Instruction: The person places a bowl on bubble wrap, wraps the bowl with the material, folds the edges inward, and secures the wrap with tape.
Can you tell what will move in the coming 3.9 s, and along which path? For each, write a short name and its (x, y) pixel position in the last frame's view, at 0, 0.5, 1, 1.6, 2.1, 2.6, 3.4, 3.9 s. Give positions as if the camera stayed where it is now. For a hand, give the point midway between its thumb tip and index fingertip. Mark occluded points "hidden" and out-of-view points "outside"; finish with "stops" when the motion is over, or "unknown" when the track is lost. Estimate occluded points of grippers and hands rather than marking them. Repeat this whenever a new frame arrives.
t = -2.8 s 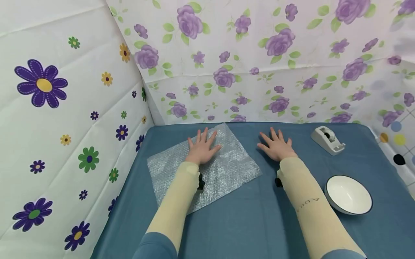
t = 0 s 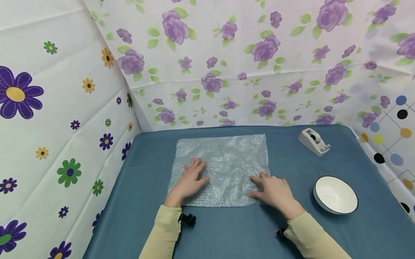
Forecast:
right hand: (247, 184) (259, 181) (261, 181) (261, 181) (261, 180) (260, 179) (292, 170) (330, 173)

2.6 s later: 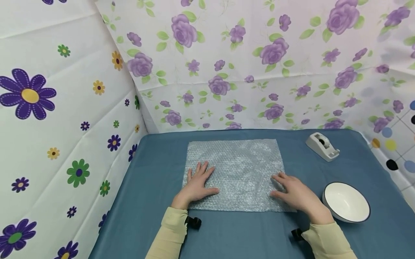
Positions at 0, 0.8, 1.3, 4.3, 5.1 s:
white bowl with dark rim: (346, 202) (346, 202) (346, 202) (317, 181) (254, 169)
right hand: (267, 183) (300, 174) (340, 178) (324, 174) (260, 161)

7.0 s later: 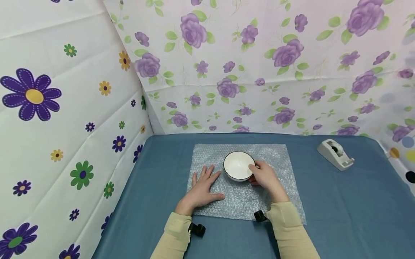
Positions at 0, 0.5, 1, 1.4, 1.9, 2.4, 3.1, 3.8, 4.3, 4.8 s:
right hand: (247, 163) (248, 163) (247, 163) (249, 162) (265, 166) (293, 174) (293, 185) (294, 201) stops

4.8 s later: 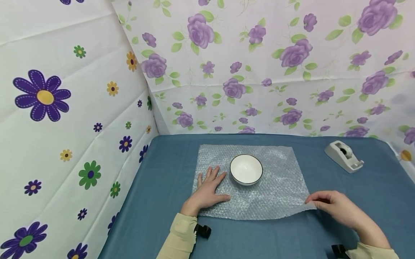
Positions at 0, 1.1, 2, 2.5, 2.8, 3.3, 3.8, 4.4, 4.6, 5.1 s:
clear bubble wrap sheet: (248, 188) (247, 188) (247, 188) (245, 188) (242, 188) (239, 186) stops
right hand: (302, 201) (293, 180) (281, 173) (270, 168) (262, 164) (251, 163) (248, 163) (243, 168) (243, 167) (246, 175)

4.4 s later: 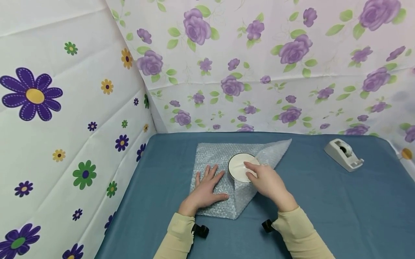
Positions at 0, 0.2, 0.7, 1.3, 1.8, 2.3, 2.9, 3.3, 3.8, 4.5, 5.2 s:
right hand: (241, 167) (241, 166) (244, 174) (245, 175) (244, 175) (248, 167) (252, 162) (251, 162) unknown

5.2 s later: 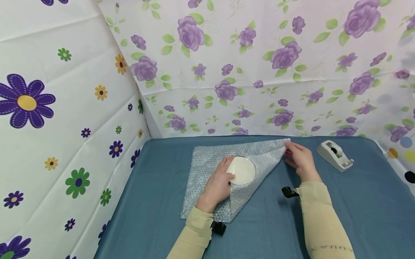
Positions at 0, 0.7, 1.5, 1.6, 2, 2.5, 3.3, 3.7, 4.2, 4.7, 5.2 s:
clear bubble wrap sheet: (235, 187) (234, 187) (233, 188) (233, 187) (233, 187) (233, 187) (229, 187) (228, 187) (227, 187) (225, 186) (222, 184)
left hand: (227, 177) (227, 177) (227, 177) (227, 177) (227, 177) (226, 177) (222, 167) (221, 166) (220, 167) (218, 167) (211, 166)
right hand: (282, 141) (268, 142) (250, 154) (248, 156) (242, 160) (240, 163) (233, 167) (230, 168) (230, 172) stops

